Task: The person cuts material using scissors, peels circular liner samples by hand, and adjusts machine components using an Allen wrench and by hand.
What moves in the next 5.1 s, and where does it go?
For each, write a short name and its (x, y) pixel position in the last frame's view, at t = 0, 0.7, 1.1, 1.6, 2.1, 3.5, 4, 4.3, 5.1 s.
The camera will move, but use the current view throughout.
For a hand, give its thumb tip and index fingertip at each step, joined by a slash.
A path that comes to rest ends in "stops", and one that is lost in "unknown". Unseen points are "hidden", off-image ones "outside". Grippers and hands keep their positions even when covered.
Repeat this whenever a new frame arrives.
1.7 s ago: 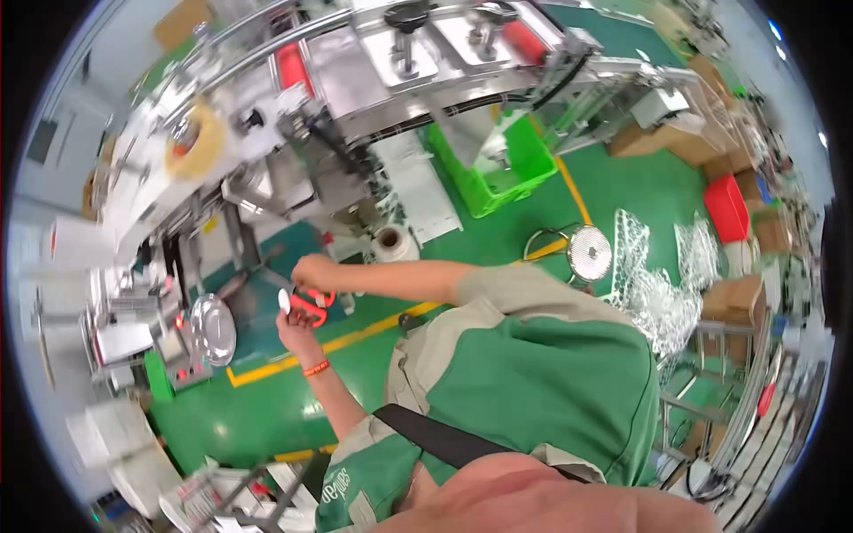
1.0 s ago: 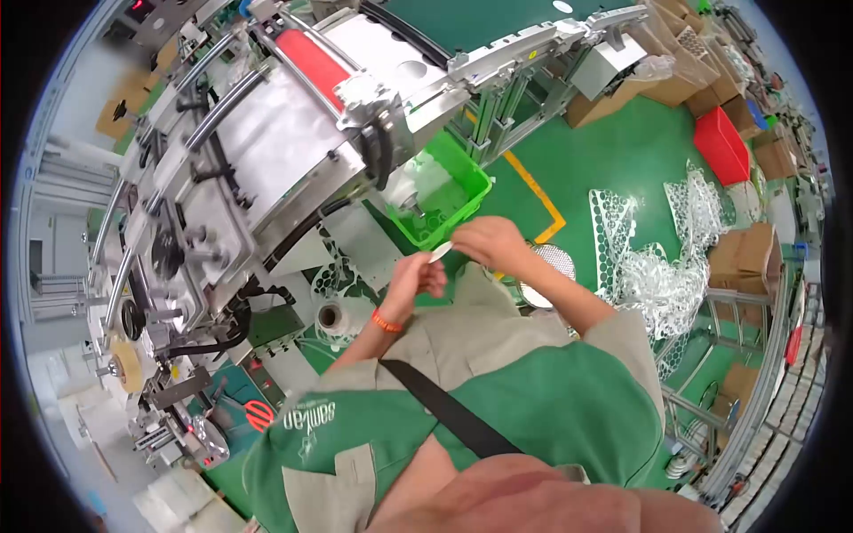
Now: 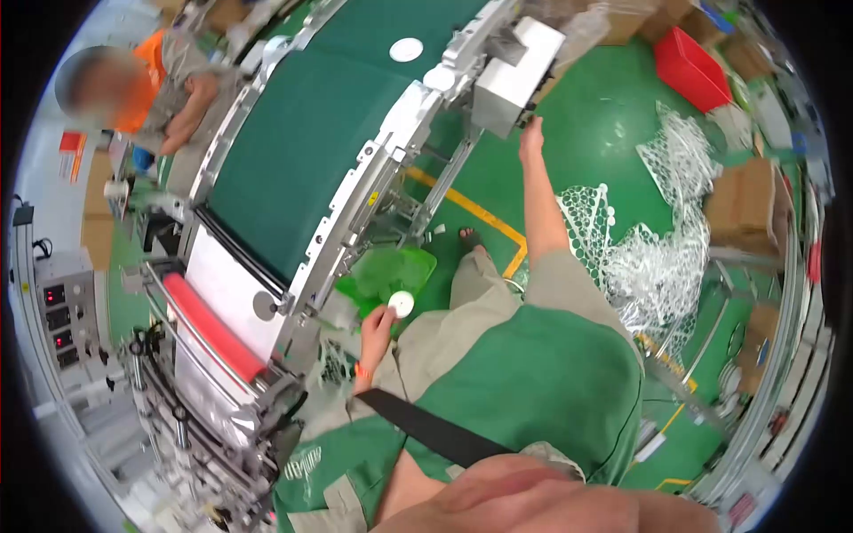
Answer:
round white and silver liner: (400, 304) (392, 272) (364, 338) (348, 375) (350, 433) hidden hidden hidden hidden
black Allen wrench: hidden hidden hidden hidden hidden (296, 434) (303, 332) (330, 347) (334, 244)
left hand: (391, 308)/(395, 315) (383, 280)/(391, 290) (358, 348)/(363, 351) (344, 384)/(350, 387) (342, 439)/(344, 427) (316, 448)/(318, 447) (312, 320)/(313, 311) (318, 341)/(309, 319) (311, 326)/(303, 310)
right hand: (539, 115)/(528, 115) (415, 228)/(417, 239) (298, 287)/(285, 274) (306, 294)/(294, 280) (323, 352)/(318, 358) (300, 440)/(300, 441) (294, 333)/(292, 337) (332, 335)/(322, 331) (351, 246)/(333, 238)

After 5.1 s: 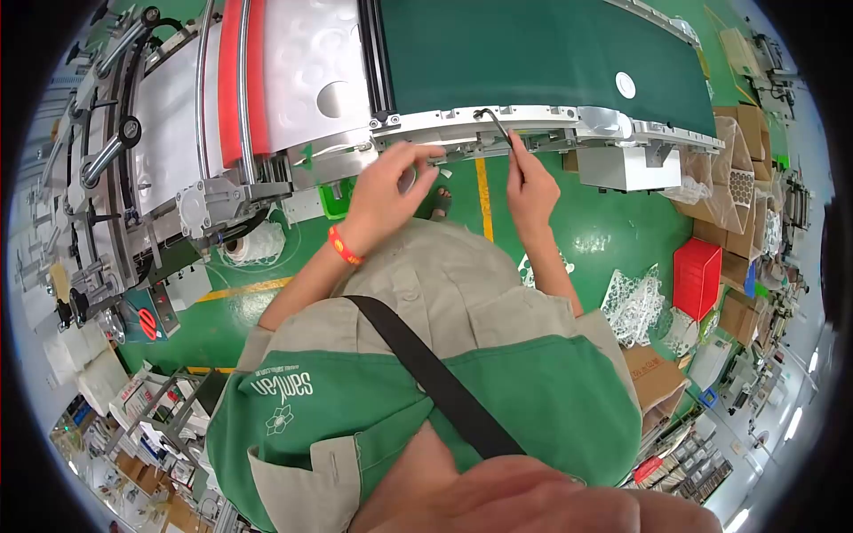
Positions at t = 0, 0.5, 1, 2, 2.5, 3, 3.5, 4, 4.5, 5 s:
round white and silver liner: hidden hidden hidden (336, 222) (369, 223) (374, 228) (378, 221) (381, 213) (390, 209) (385, 216)
black Allen wrench: (505, 136) (495, 145) (490, 144) (431, 171) (423, 137) hidden hidden hidden hidden hidden
left hand: (428, 174)/(437, 154) (486, 113)/(493, 114) (481, 115)/(487, 116) (357, 209)/(359, 182) (391, 218)/(388, 207) (386, 238)/(384, 205) (366, 219)/(379, 186) (397, 220)/(390, 188) (403, 216)/(398, 184) (397, 223)/(394, 193)
right hand: (515, 154)/(513, 134) (494, 162)/(501, 140) (487, 166)/(489, 134) (444, 176)/(410, 143) (420, 131)/(416, 111) (421, 133)/(418, 111) (423, 134)/(408, 107) (379, 138)/(381, 119) (382, 136)/(373, 121) (393, 138)/(366, 112)

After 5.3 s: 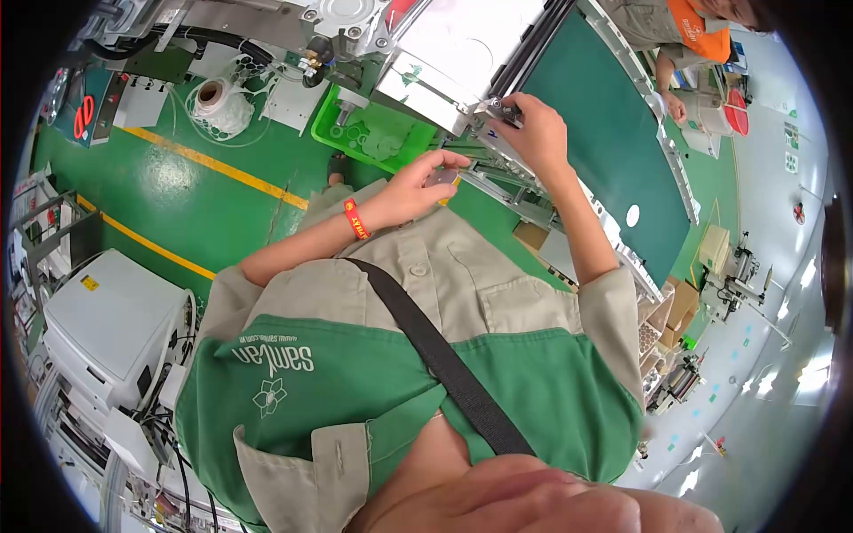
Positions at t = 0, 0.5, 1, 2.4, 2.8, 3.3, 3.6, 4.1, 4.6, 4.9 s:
black Allen wrench: hidden (514, 158) hidden hidden hidden hidden hidden (590, 40) (518, 18) (457, 8)
left hand: (452, 188)/(467, 161) (467, 172)/(474, 186) (509, 174)/(481, 172) (515, 154)/(522, 161) (517, 149)/(523, 160) (513, 140)/(521, 149) (507, 135)/(516, 140) (495, 121)/(504, 131) (485, 129)/(497, 137) (473, 141)/(486, 150)
right hand: (498, 122)/(508, 104) (533, 166)/(535, 158) (538, 186)/(535, 170) (622, 49)/(626, 42) (628, 55)/(630, 44) (641, 38)/(636, 47) (621, 6)/(628, 5) (592, 26)/(593, 14) (621, 35)/(633, 10) (481, 30)/outside

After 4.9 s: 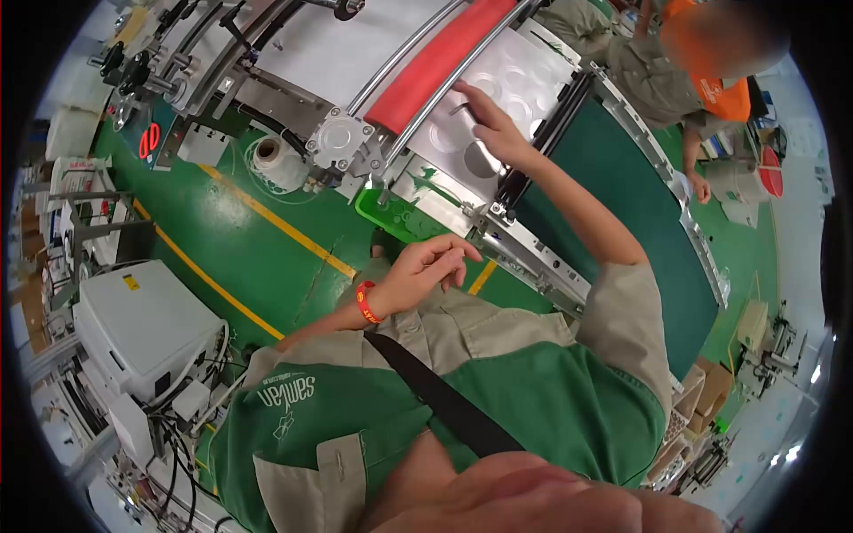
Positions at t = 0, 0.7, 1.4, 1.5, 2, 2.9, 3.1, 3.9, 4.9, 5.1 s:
black Allen wrench: (467, 111) (472, 151) stops
left hand: (456, 251)/(472, 257) (445, 261)/(461, 269) (473, 288)/(486, 298) (480, 297)/(491, 304) (485, 303)/(493, 308) (81, 322)/(75, 318) (92, 339)/(87, 336) (212, 245)/(216, 243) (320, 266)/(320, 273) (323, 263)/(322, 270)
right hand: (486, 133)/(461, 85) (498, 235)/(515, 219) (499, 235)/(516, 221) (499, 234)/(517, 221) (499, 232)/(517, 222) (501, 233)/(518, 224) (501, 233)/(517, 224) (606, 215)/(619, 195) (574, 193)/(579, 180) (559, 191)/(567, 171)

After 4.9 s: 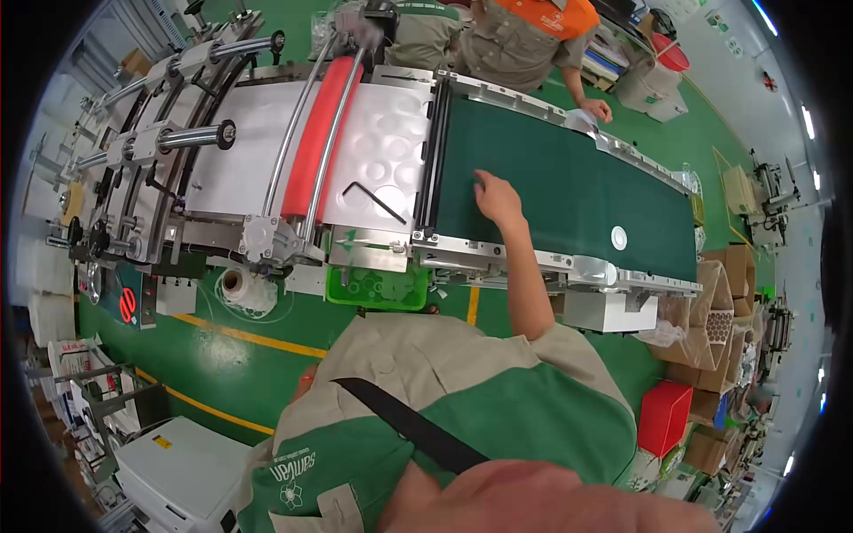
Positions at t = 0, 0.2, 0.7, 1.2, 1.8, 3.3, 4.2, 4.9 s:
round white and silver liner: hidden hidden hidden hidden (389, 308) (409, 265) (413, 261) hidden
left hand: (315, 359)/(319, 366) (316, 356)/(320, 363) (318, 355)/(321, 362) (322, 345)/(321, 346) (375, 316)/(383, 289) (410, 282)/(414, 273) (416, 274)/(410, 261) (412, 263)/(406, 250)
right hand: (478, 185)/(477, 172) (452, 190)/(451, 170) (394, 319)/(398, 314) (386, 330)/(384, 322) (407, 307)/(398, 300) (431, 252)/(441, 238) stops

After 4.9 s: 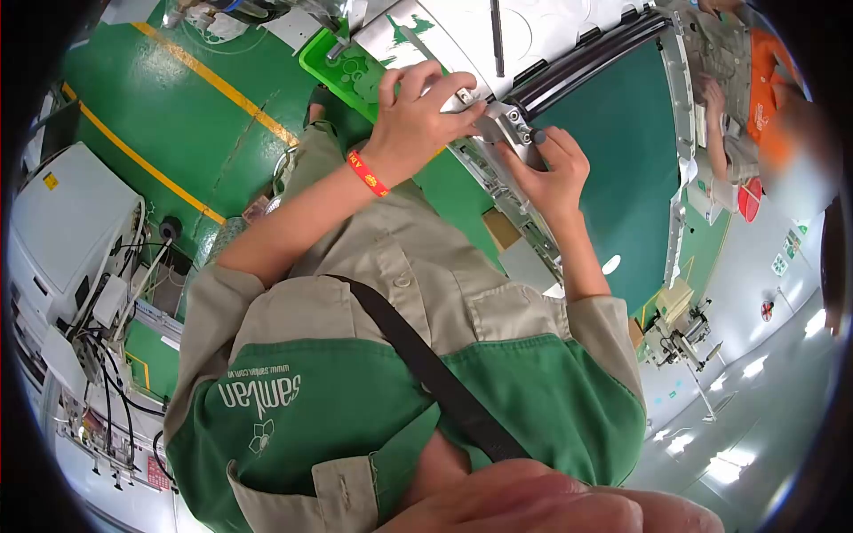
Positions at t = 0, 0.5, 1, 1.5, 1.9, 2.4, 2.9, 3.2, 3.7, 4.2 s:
left hand: (469, 132)/(479, 113) (474, 127)/(493, 94) (481, 130)/(506, 78) (474, 130)/(498, 84) (472, 163)/(521, 122) (451, 157)/(524, 127) (446, 152)/(518, 113) stops
right hand: (508, 147)/(528, 140) (508, 147)/(527, 135) (510, 148)/(527, 134) (507, 157)/(526, 145) (506, 159)/(530, 143) (512, 161)/(543, 139) (515, 146)/(543, 144) (533, 143)/(566, 130) (559, 149)/(568, 124) (592, 170)/(641, 182)

